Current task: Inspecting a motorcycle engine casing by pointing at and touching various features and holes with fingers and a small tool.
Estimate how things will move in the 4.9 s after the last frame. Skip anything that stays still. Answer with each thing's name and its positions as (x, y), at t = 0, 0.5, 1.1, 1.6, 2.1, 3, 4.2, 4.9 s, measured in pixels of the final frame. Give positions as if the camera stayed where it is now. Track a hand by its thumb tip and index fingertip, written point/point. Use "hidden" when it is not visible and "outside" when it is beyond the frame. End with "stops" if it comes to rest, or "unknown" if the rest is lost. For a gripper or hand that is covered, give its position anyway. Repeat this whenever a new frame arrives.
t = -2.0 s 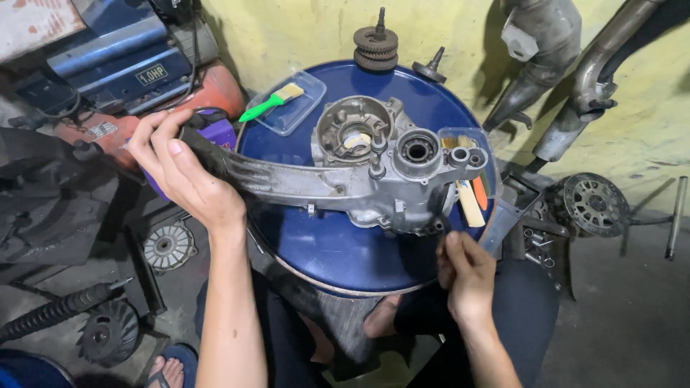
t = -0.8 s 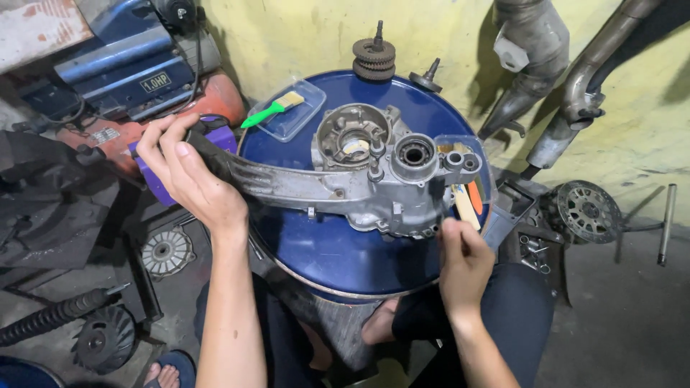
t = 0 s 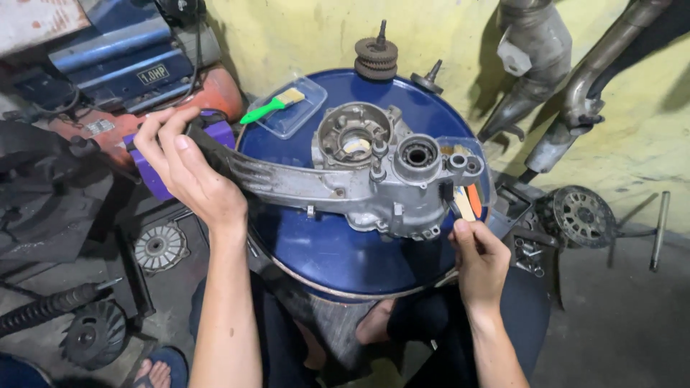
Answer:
grey metal engine casing: (360, 181) (362, 179) (364, 177) (364, 179) (366, 177) (371, 179) (374, 177) (368, 178)
small dark brush: (453, 205) (452, 202) (452, 202) (449, 216) (449, 219) (460, 203) (428, 242) (438, 238)
left hand: (175, 142)/(200, 112) (175, 140)/(199, 109) (181, 140)/(200, 110) (179, 140)/(199, 110) (181, 140)/(199, 109) (182, 141)/(202, 111) (196, 137)/(210, 112) (186, 141)/(203, 112)
right hand: (460, 222)/(453, 243) (461, 218)/(454, 239) (461, 220)/(457, 239) (459, 236)/(455, 255) (459, 237)/(453, 258) (470, 219)/(467, 247) (439, 262)/(439, 275) (448, 257)/(449, 274)

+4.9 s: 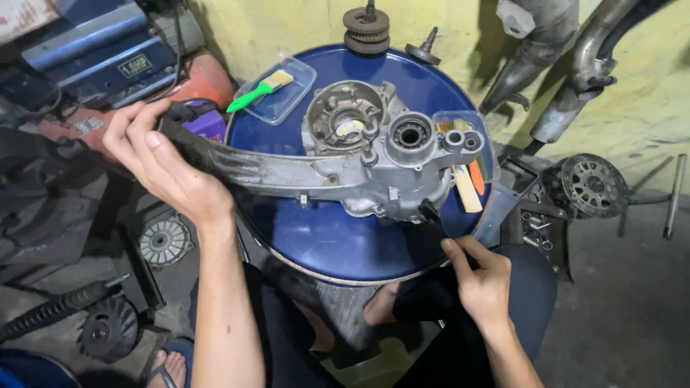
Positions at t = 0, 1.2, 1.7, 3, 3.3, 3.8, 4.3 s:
small dark brush: (437, 223) (446, 221) (434, 199) (414, 188) (413, 206) (415, 175) (433, 177)
right hand: (447, 242)/(449, 260) (460, 239)/(465, 264) (445, 214)/(445, 243) (426, 204)/(423, 220) (427, 223)/(424, 240) (434, 182)/(463, 198) (454, 182)/(491, 199)

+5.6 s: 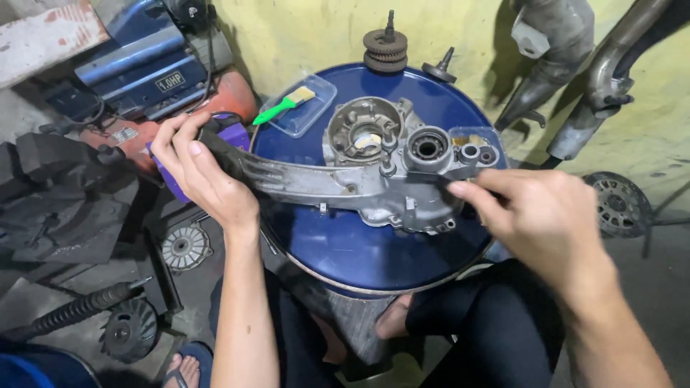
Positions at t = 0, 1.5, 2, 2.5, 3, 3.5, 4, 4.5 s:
small dark brush: (434, 180) (456, 213) (465, 197) (460, 204) (461, 204) (458, 209) (460, 207) (454, 215)
right hand: (454, 186)/(489, 214) (465, 225)/(456, 254) (469, 211)/(469, 242) (470, 218)/(468, 248) (468, 219)/(468, 250) (466, 224)/(467, 254) (468, 223)/(467, 255) (461, 230)/(463, 263)

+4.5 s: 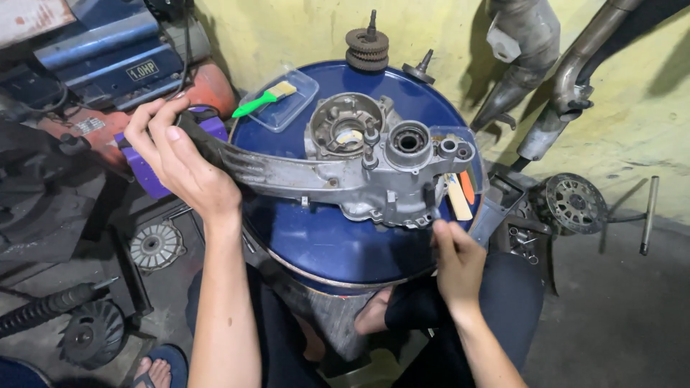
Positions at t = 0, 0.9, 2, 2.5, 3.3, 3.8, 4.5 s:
small dark brush: (433, 208) (434, 197) (439, 182) (438, 184) (429, 222) (407, 219) (409, 224)
right hand: (440, 222)/(441, 254) (443, 209)/(436, 240) (448, 196)/(442, 227) (446, 197)/(441, 226) (438, 233)/(436, 263) (415, 232)/(423, 264) (418, 235)/(418, 265)

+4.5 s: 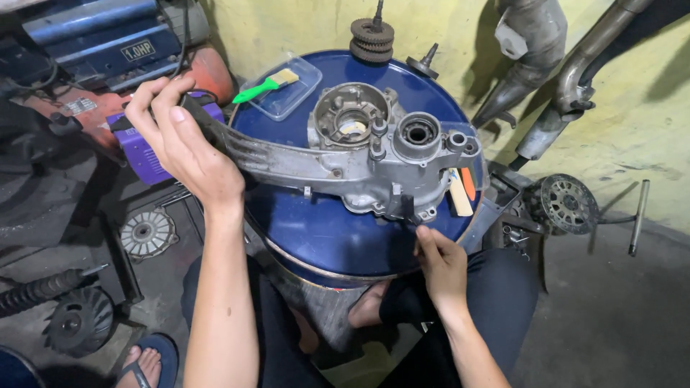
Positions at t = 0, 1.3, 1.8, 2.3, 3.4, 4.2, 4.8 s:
grey metal engine casing: (360, 162) (356, 163) (360, 162) (366, 161) (382, 161) (376, 157) (375, 160)
small dark brush: (413, 217) (396, 187) (405, 179) (446, 189) (446, 188) (444, 195) (444, 195)
left hand: (169, 113)/(194, 81) (168, 114)/(191, 81) (168, 114)/(195, 81) (177, 111)/(198, 79) (191, 105)/(208, 79) (181, 103)/(199, 77) (180, 106)/(200, 79)
right hand: (422, 227)/(420, 258) (410, 202)/(410, 217) (417, 192)/(425, 218) (452, 206)/(440, 223) (454, 198)/(445, 231) (453, 205)/(438, 220) (451, 204)/(446, 229)

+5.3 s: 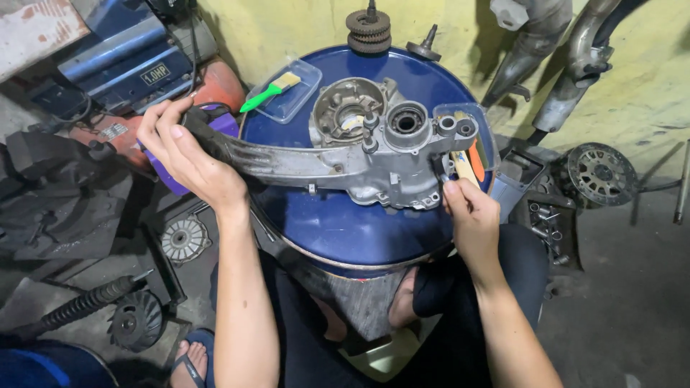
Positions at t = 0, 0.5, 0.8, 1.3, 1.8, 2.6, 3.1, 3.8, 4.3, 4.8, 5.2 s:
small dark brush: (441, 174) (442, 162) (441, 175) (441, 178) (439, 162) (457, 157) (458, 155) (446, 166) (432, 176) (440, 178) (430, 186)
right hand: (448, 181)/(444, 207) (448, 171)/(444, 197) (447, 183)/(445, 208) (447, 188)/(453, 215) (445, 173)/(449, 202) (464, 168)/(455, 193) (466, 166)/(454, 195) (454, 173)/(445, 205) (435, 188)/(433, 216) (447, 189)/(438, 217) (441, 196)/(436, 228)

